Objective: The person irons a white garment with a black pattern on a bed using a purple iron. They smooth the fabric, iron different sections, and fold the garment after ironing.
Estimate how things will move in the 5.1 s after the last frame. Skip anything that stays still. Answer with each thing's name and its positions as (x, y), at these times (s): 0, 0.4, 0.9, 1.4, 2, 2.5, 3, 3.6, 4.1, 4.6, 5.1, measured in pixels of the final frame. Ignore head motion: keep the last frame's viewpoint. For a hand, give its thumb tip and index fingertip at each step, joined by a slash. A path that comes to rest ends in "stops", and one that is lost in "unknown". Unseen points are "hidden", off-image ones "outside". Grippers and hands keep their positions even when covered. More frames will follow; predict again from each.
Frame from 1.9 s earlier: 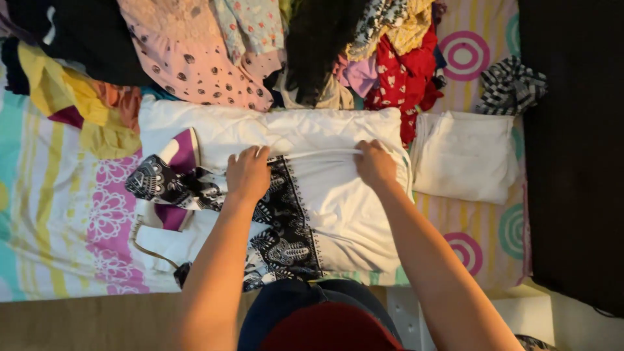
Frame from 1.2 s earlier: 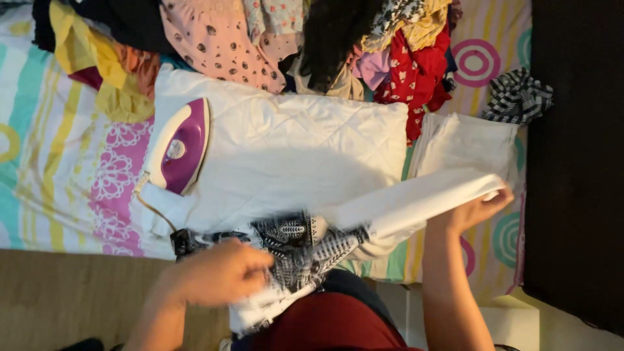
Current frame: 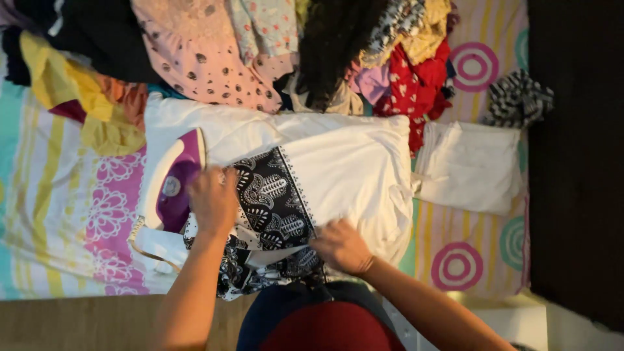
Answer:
white garment with black elephant pattern: (297, 203) (291, 198) (302, 199) (306, 196) (292, 184) (299, 217) (303, 209) (305, 214) (293, 216) (293, 212) (290, 198)
purple and white iron: (174, 183) (174, 183) (174, 183) (188, 169) (327, 202) (329, 200) (272, 217) (294, 209) (317, 194) (243, 205) (155, 136)
left hand: (235, 179)/(231, 171) (265, 243)/(257, 244) (238, 187)/(239, 189) (189, 152)/(163, 134) (337, 201)/(344, 180) (328, 194)/(330, 167) (283, 203)/(278, 176) (309, 196)/(314, 179) (324, 186)/(337, 164) (273, 180)/(273, 162) (199, 140)/(194, 113)
right hand: (320, 251)/(312, 243) (327, 248)/(324, 239) (333, 267)/(330, 261) (379, 190)/(377, 185) (363, 188)/(373, 166) (369, 190)/(376, 158) (318, 215)/(322, 179) (344, 224)/(366, 173) (353, 221)/(383, 182) (350, 190)/(375, 173) (273, 160)/(272, 130)

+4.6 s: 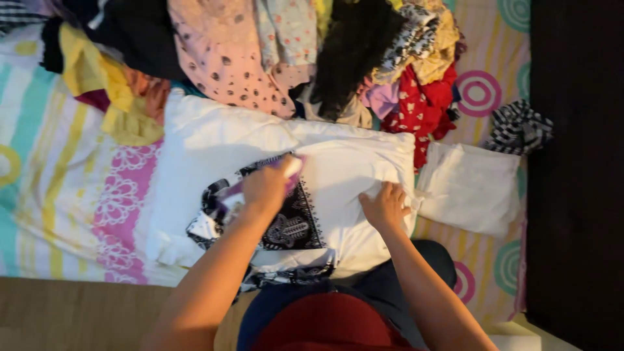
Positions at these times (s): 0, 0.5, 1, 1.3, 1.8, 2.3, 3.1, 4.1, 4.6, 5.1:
white garment with black elephant pattern: (302, 213) (302, 197) (307, 204) (310, 203) (310, 204) (308, 174) (315, 207) (340, 175) (337, 169) (337, 174)
purple and white iron: (261, 187) (205, 126) (213, 130) stops
left hand: (287, 177)/(289, 160) (224, 132)/(223, 106) (224, 135)/(233, 111) (238, 145)/(239, 121) (238, 214)/(255, 199) (210, 176)/(216, 158) (228, 180)/(233, 162) (257, 191)/(268, 179) (240, 187)/(245, 182) (236, 201)/(243, 189)
right hand: (361, 197)/(386, 183) (290, 159)/(292, 130) (313, 155)/(321, 145) (327, 175)/(337, 151) (346, 210)/(335, 200) (403, 227)/(386, 195) (387, 185)/(395, 174) (355, 240)/(354, 218) (380, 226)/(363, 211) (378, 250)/(361, 231)

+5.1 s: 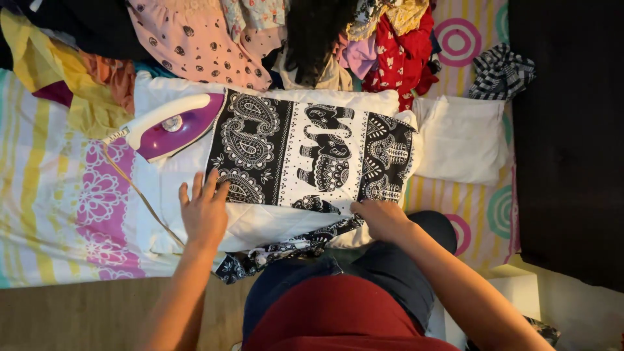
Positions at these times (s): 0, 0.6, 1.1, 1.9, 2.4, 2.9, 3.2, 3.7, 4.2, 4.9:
purple and white iron: (175, 125) (175, 125) (185, 122) (271, 160) (239, 159) (250, 132) (318, 171) (325, 146) (319, 120) (320, 165)
left hand: (219, 196)/(225, 183) (210, 163)/(189, 136) (181, 127)/(168, 115) (284, 153)/(285, 135) (249, 140)/(243, 124) (267, 136)/(250, 107) (326, 184)/(339, 163) (331, 155)/(335, 131) (326, 119)/(322, 96) (320, 179)/(326, 157)
right hand: (372, 228)/(353, 211) (328, 218)/(326, 188) (328, 224)/(326, 190) (325, 227)/(324, 191) (327, 227)/(325, 192) (339, 215)/(335, 190) (355, 206)/(367, 174) (352, 207)/(369, 174) (353, 207)/(358, 178) (354, 209)/(365, 176)

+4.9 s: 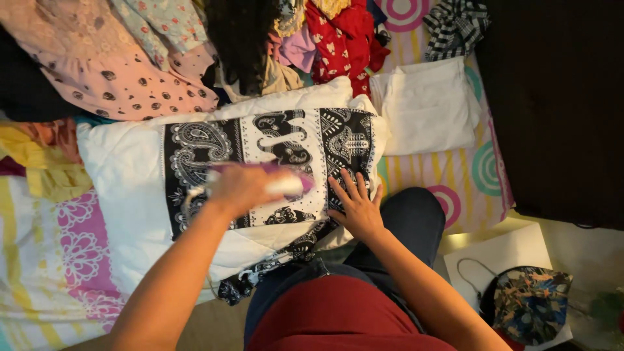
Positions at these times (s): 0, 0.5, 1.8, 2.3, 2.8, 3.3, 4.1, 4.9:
white garment with black elephant pattern: (283, 164) (282, 171) (305, 175) (304, 170) (292, 176) (289, 177) (286, 178) (284, 179)
purple and white iron: (263, 182) (271, 208) (278, 192) (275, 172) (259, 178) (244, 193) (199, 198) (173, 189)
left hand: (282, 192)/(283, 170) (289, 218)/(296, 192) (291, 178)/(290, 161) (286, 154)/(287, 141) (271, 158)/(272, 146) (256, 175)/(255, 162) (214, 178)/(213, 165) (188, 181)/(155, 158)
right hand: (327, 213)/(330, 179) (326, 216)/(330, 182) (316, 215)/(312, 182) (316, 215)/(306, 183) (315, 215)/(304, 183) (314, 218)/(304, 186) stops

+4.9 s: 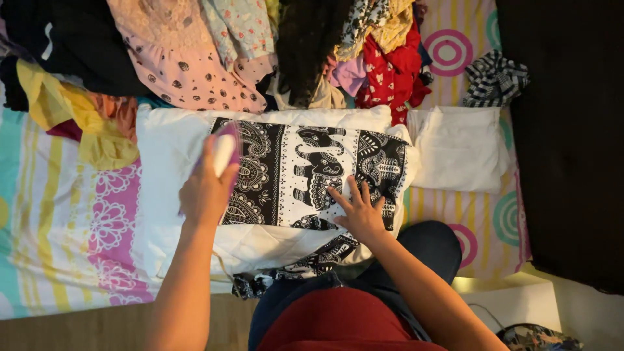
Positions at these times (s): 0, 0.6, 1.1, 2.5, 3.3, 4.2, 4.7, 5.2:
white garment with black elephant pattern: (312, 177) (318, 193) (319, 158) (309, 180) (318, 179) (308, 199) (318, 186) (328, 189)
purple and white iron: (215, 168) (305, 181) (303, 182) (176, 191) (186, 190) stops
left hand: (229, 163)/(204, 137) (323, 187)/(329, 162) (324, 184)/(326, 158) (185, 177)/(162, 161) (304, 214)/(307, 196) (355, 196)/(362, 188) (263, 163)/(268, 156) (366, 135)/(367, 112)
right hand: (334, 222)/(330, 189) (342, 230)/(362, 189) (342, 230)/(364, 189) (320, 227)/(315, 197) (340, 219)/(336, 197) (397, 214)/(397, 199) (399, 201)/(413, 189) (405, 191)/(412, 195)

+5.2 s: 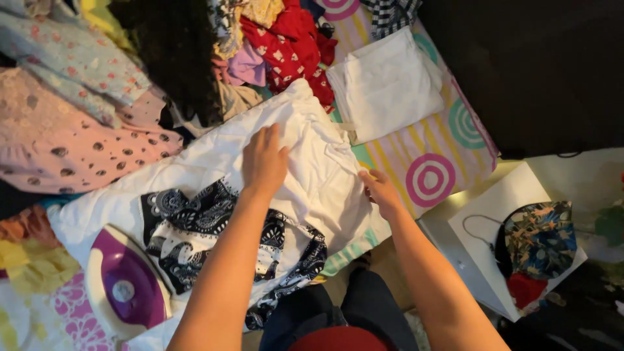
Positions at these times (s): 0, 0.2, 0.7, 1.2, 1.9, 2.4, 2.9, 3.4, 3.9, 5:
white garment with black elephant pattern: (278, 214) (289, 209) (292, 220) (279, 246) (325, 277) outside outside (480, 349) outside (369, 307)
left hand: (287, 149)/(277, 125) (316, 126)/(312, 103) (324, 150)/(323, 136) (319, 198)/(326, 183) (462, 315)/(453, 292) outside outside outside outside (320, 337)/(337, 328)
right hand: (360, 175)/(370, 172) (361, 172)/(361, 169) (351, 173)/(350, 146) (352, 240)/(332, 225) (495, 313)/(506, 297) outside outside (497, 342)/(502, 322) (447, 307)/(439, 292) (434, 289)/(430, 273)

